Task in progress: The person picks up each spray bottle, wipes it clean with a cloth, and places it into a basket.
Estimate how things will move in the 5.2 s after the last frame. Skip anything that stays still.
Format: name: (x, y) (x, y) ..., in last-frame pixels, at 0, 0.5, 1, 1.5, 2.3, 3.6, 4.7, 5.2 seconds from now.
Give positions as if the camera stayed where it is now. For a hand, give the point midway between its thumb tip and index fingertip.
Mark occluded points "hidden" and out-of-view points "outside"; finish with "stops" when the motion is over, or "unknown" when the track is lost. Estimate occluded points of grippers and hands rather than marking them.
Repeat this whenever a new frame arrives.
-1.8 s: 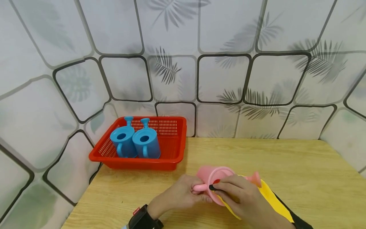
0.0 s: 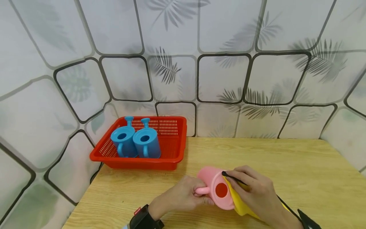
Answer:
pink watering can: (216, 186) (216, 181) (215, 176) (215, 176) (214, 183) (213, 174) (212, 175) (214, 182)
yellow cloth with black trim: (241, 202) (241, 205) (267, 198) (268, 198) (239, 201) (238, 203) (238, 202) (240, 200)
left hand: (207, 202) (204, 196) (201, 192) (199, 192) (204, 199) (202, 189) (200, 190) (200, 197)
right hand: (227, 178) (227, 184) (220, 195) (220, 196) (225, 178) (225, 185) (228, 176) (229, 174)

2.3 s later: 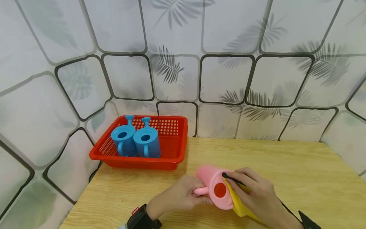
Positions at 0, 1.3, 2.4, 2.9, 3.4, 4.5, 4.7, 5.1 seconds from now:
pink watering can: (216, 184) (215, 175) (214, 176) (216, 183) (215, 184) (216, 181) (220, 182) (225, 189)
yellow cloth with black trim: (241, 204) (241, 205) (241, 204) (242, 202) (242, 203) (284, 190) (277, 191) (261, 193)
left hand: (205, 201) (203, 190) (201, 192) (201, 199) (204, 201) (202, 197) (206, 199) (211, 202)
right hand: (227, 180) (228, 186) (230, 178) (232, 175) (230, 177) (277, 138) unknown

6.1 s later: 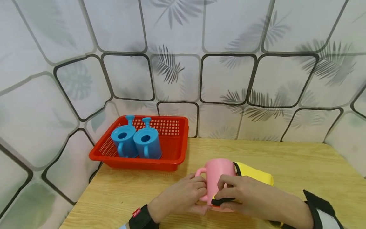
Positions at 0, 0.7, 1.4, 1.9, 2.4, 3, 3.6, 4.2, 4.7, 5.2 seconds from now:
pink watering can: (220, 179) (225, 202) (224, 201) (223, 198) (220, 195) (220, 194) (224, 196) (223, 197) (222, 195) (220, 195)
yellow cloth with black trim: (255, 177) (267, 207) (261, 197) (260, 195) (266, 204) (271, 208) (264, 199) (261, 196) (261, 197) (268, 206)
left hand: (208, 201) (206, 210) (205, 209) (203, 205) (202, 202) (202, 201) (205, 205) (205, 206) (205, 204) (202, 204)
right hand: (218, 208) (219, 190) (223, 172) (223, 173) (224, 186) (224, 190) (226, 176) (231, 169) (229, 171) (228, 186)

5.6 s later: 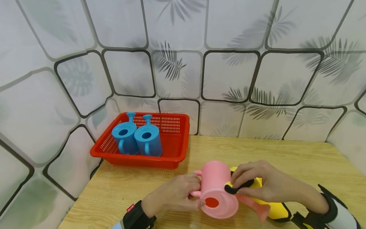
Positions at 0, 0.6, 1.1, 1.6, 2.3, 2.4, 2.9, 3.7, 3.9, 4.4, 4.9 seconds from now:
pink watering can: (218, 190) (219, 189) (221, 190) (221, 189) (219, 183) (219, 183) (218, 183) (222, 187) (222, 187) (218, 185) (212, 184)
yellow cloth with black trim: (271, 207) (271, 204) (265, 199) (263, 194) (270, 204) (271, 205) (270, 206) (262, 192) (262, 192) (262, 196) (264, 198)
right hand: (236, 192) (235, 186) (232, 176) (235, 168) (238, 180) (240, 183) (242, 190) (240, 170) (241, 169) (246, 182) (258, 192)

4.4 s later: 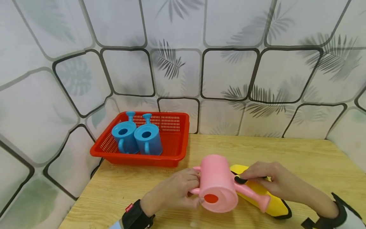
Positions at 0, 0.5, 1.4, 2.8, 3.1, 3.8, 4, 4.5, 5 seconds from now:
pink watering can: (218, 183) (212, 183) (217, 188) (212, 182) (207, 166) (176, 134) (175, 133) (172, 134) (169, 134)
left hand: (201, 195) (196, 194) (200, 201) (197, 197) (194, 183) (173, 151) (172, 151) (166, 147) (166, 145)
right hand: (246, 179) (258, 190) (251, 192) (270, 200) (268, 202) stops

